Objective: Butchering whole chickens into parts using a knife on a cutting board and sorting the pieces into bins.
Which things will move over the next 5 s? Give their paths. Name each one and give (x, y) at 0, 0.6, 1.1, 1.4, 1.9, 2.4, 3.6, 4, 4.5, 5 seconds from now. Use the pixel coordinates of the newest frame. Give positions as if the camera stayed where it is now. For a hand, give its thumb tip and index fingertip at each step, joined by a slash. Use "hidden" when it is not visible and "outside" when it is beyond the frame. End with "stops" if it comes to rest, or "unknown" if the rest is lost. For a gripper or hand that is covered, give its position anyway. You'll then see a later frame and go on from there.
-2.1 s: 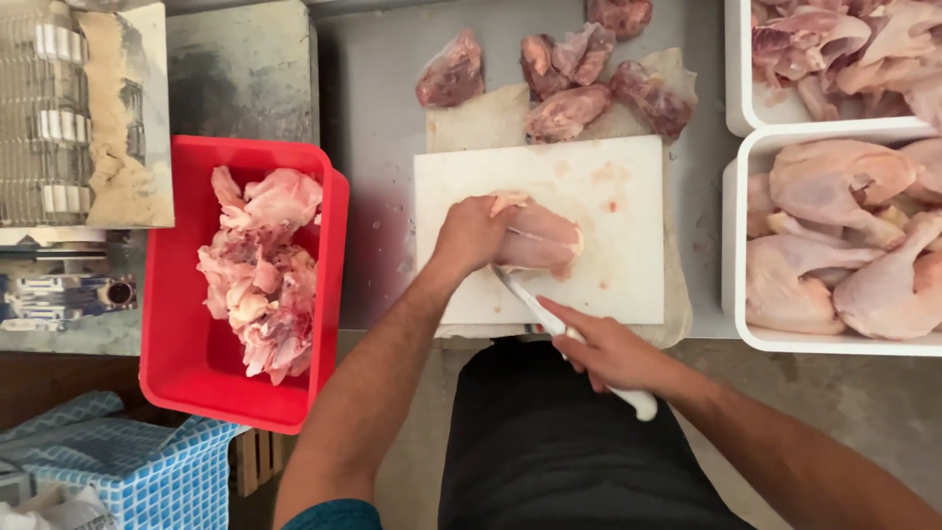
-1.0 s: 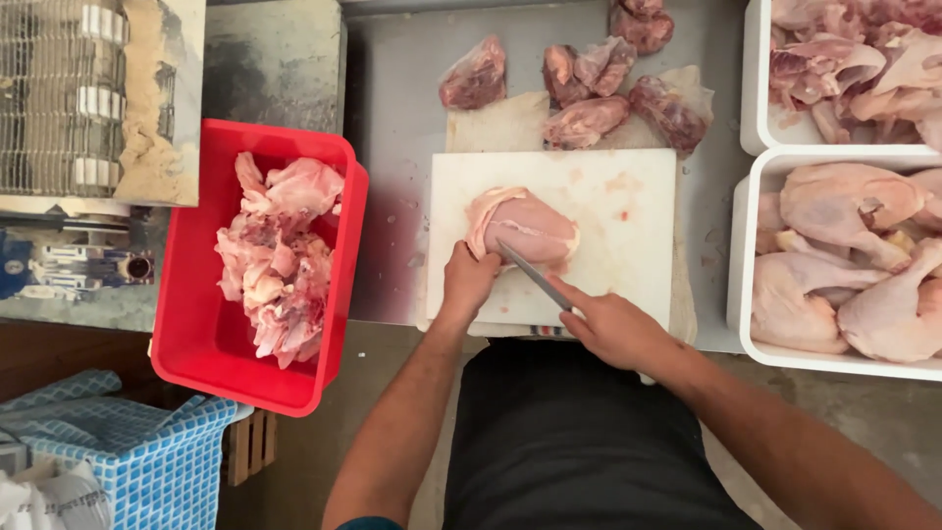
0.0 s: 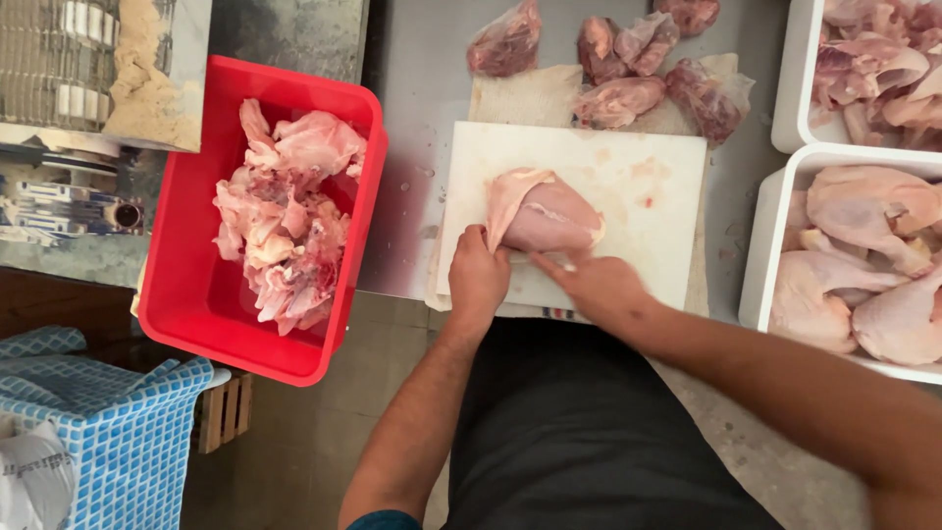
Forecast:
white-handled knife: (568, 268) (633, 273) (634, 264) (653, 346) (657, 267) (655, 260) (697, 266) (666, 186) (712, 217) (678, 285)
chicken thigh: (548, 213) (619, 182) (646, 193) (661, 194) (672, 187) (653, 178) (633, 189) (622, 178) (596, 248) (598, 254)
piece of chicken skin: (506, 199) (569, 201) (567, 207) (581, 202) (584, 186) (554, 167) (302, 216) stops
left hand: (494, 253)/(483, 235) (597, 238)/(581, 249) (622, 217)/(595, 236) (625, 191)/(609, 211) (631, 181)/(623, 191) (586, 154)/(588, 157) (257, 175)/(236, 146) (612, 197)/(581, 172) (593, 289)/(589, 224) (584, 266)/(613, 242)
right hand: (581, 290)/(542, 258) (624, 288)/(629, 241) (629, 274)/(635, 232) (648, 351)/(649, 300) (650, 283)/(654, 233) (650, 275)/(651, 223) (670, 280)/(680, 246) (626, 212)/(642, 182) (679, 245)/(679, 218) (665, 304)/(686, 294)

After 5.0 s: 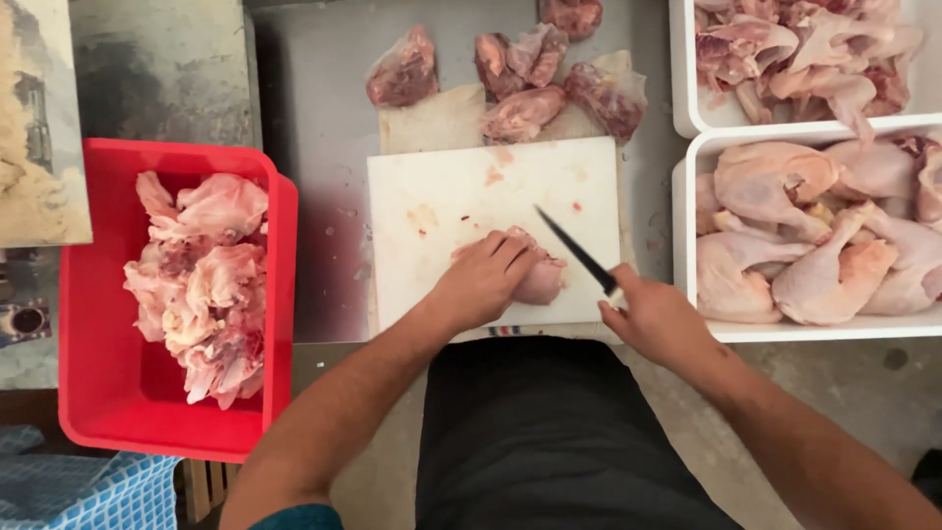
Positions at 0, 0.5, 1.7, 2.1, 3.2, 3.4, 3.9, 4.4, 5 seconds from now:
white-handled knife: (608, 284) (584, 280) (576, 261) (599, 259) (638, 261) (560, 238) (580, 276) (571, 317) (566, 308)
chicken thigh: (523, 269) (513, 264) (504, 269) (501, 265) (499, 264) (483, 248) (479, 235) (493, 249) (497, 248)
left hand: (515, 281)/(537, 254) (520, 275)/(533, 260) (518, 277)/(526, 267) (512, 279)/(521, 268) (502, 277)/(504, 272) (510, 273)/(491, 265) (484, 259)/(487, 255) (496, 263)/(486, 244) (500, 266)/(501, 236)
right hand: (598, 305)/(617, 291) (585, 299)/(599, 287) (572, 279)/(592, 268) (596, 276)/(617, 265) (641, 271)/(653, 265) (555, 262)/(563, 257) (573, 292)/(587, 284) (593, 349)/(569, 306) (597, 349)/(558, 301)

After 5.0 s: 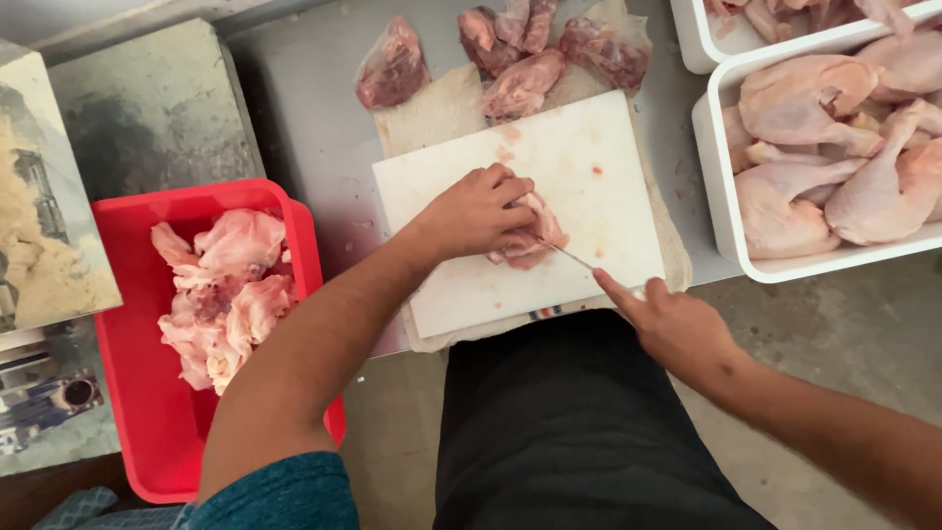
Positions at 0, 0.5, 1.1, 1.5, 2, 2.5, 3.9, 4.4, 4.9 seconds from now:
white-handled knife: (609, 278) (577, 264) (557, 260) (603, 272) (631, 286) (553, 199) (562, 219) (654, 244) (559, 220)
chicken thigh: (527, 231) (525, 231) (525, 226) (532, 228) (533, 230) (517, 199) (530, 246) stops
left hand: (533, 249)/(528, 218) (531, 249)/(527, 214) (520, 248)/(526, 208) (529, 249)/(532, 204) (525, 256)/(542, 202) (499, 176)/(483, 160) (545, 258)/(559, 244) (538, 267)/(553, 256) (553, 259)/(560, 251)
right hand: (650, 314)/(600, 273) (616, 292)/(572, 256) (590, 285)/(545, 246) (640, 302)/(595, 264) (670, 317)/(627, 278) (534, 229)/(554, 203) (575, 243)/(536, 208) (686, 262)/(634, 236) (583, 236)/(534, 209)

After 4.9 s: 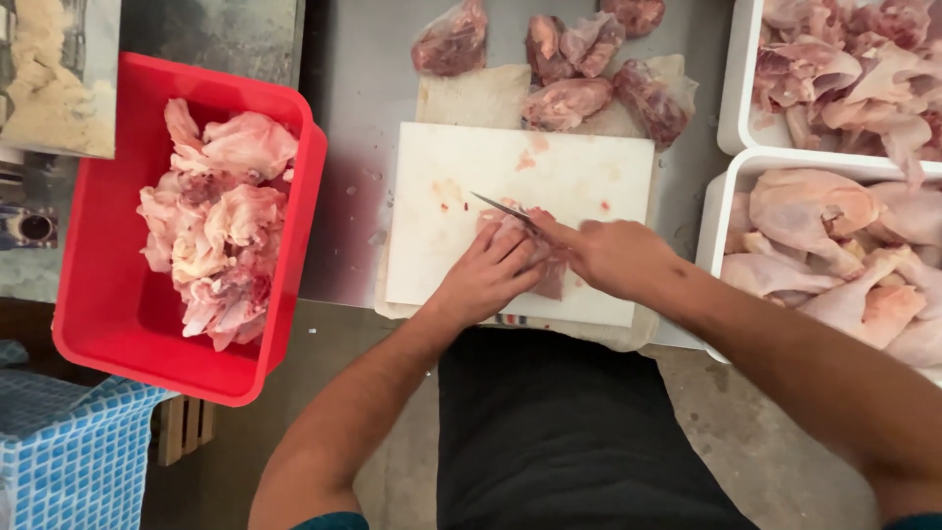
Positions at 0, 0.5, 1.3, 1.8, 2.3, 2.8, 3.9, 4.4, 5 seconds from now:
white-handled knife: (556, 234) (621, 282) (603, 281) (623, 305) (594, 281) (617, 322) (650, 351) (639, 326) (585, 304)
chicken thigh: (525, 252) (537, 246) (550, 238) (543, 240) (544, 241) (541, 245) (536, 234) (554, 223) (535, 219)
chicken thigh bone: hidden hidden hidden hidden hidden hidden (523, 223) (547, 201) (524, 204)
left hand: (537, 267)/(546, 263) (546, 251)/(549, 243) (551, 252)/(551, 246) (545, 256)/(545, 252) (548, 258)/(546, 253) (540, 260)/(538, 255) (521, 210)/(499, 203) (552, 228)/(533, 204) (527, 234)/(510, 192)
right hand: (573, 257)/(537, 215) (621, 305)/(609, 255) (614, 311)/(599, 266) (638, 333)/(612, 288) (608, 304)/(583, 260) (642, 350)/(609, 308) (654, 378)/(661, 326) (641, 358)/(649, 327) (588, 323)/(587, 344)

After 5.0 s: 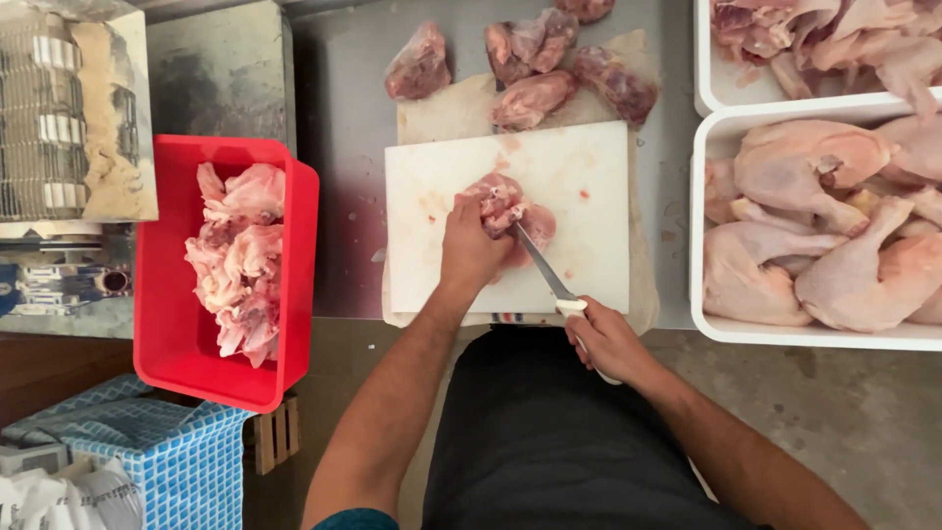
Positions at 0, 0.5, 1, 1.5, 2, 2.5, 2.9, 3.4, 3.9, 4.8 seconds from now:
white-handled knife: (564, 297) (527, 261) (630, 283) (546, 285) (516, 278) (523, 261) (525, 240) (536, 241) (494, 241) (511, 300)
chicken thigh: (511, 221) (506, 230) (495, 239) (505, 235) (503, 221) (504, 211) (498, 219) (502, 203) (471, 210) (458, 224)
chicken thigh bone: (497, 208) (505, 230) (504, 239) (509, 232) (511, 224) (514, 221) (490, 211) (490, 207) (492, 276) (218, 280)
left hand: (504, 236)/(484, 199) (509, 240)/(494, 227) (499, 237)/(493, 224) (503, 253)/(492, 215) (501, 244)/(485, 213) (504, 240)/(482, 212) (486, 226)/(476, 204) (501, 226)/(480, 213) (484, 262)/(480, 255) (239, 279)/(178, 263)
right hand: (569, 315)/(570, 336) (523, 283)/(531, 299) (599, 280)/(592, 282) (529, 309)/(552, 288) (498, 294)/(525, 266) (510, 263)/(528, 258) (510, 253)/(539, 245) (525, 250)/(542, 255) (488, 250)/(508, 245) (504, 318)/(521, 331)

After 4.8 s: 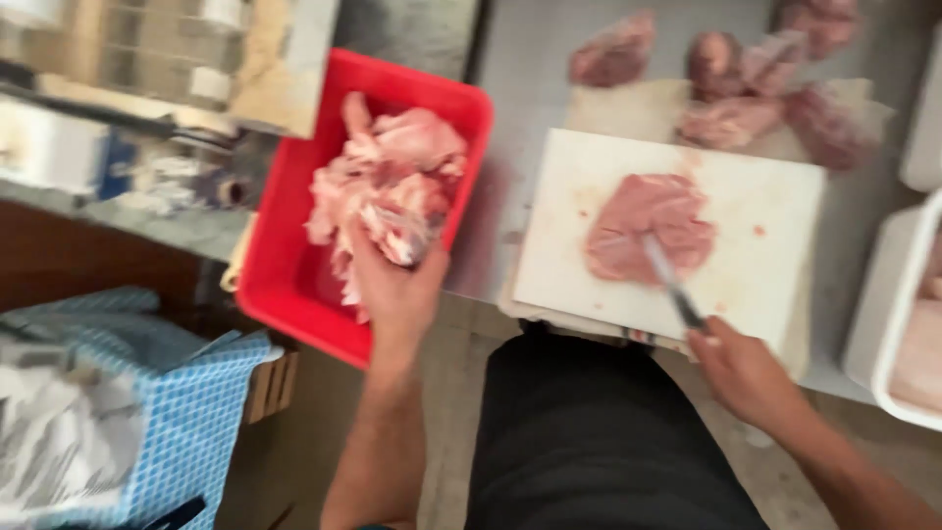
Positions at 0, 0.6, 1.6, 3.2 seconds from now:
white-handled knife: (695, 322) (762, 381) outside hidden
chicken thigh: (649, 228) (667, 219) outside hidden
chicken thigh bone: (402, 224) (447, 134) hidden hidden
left hand: (451, 230)/(383, 196) (664, 286)/(690, 236) outside outside
right hand: (687, 339)/(694, 356) (752, 386)/(747, 417) outside (608, 265)/(587, 236)

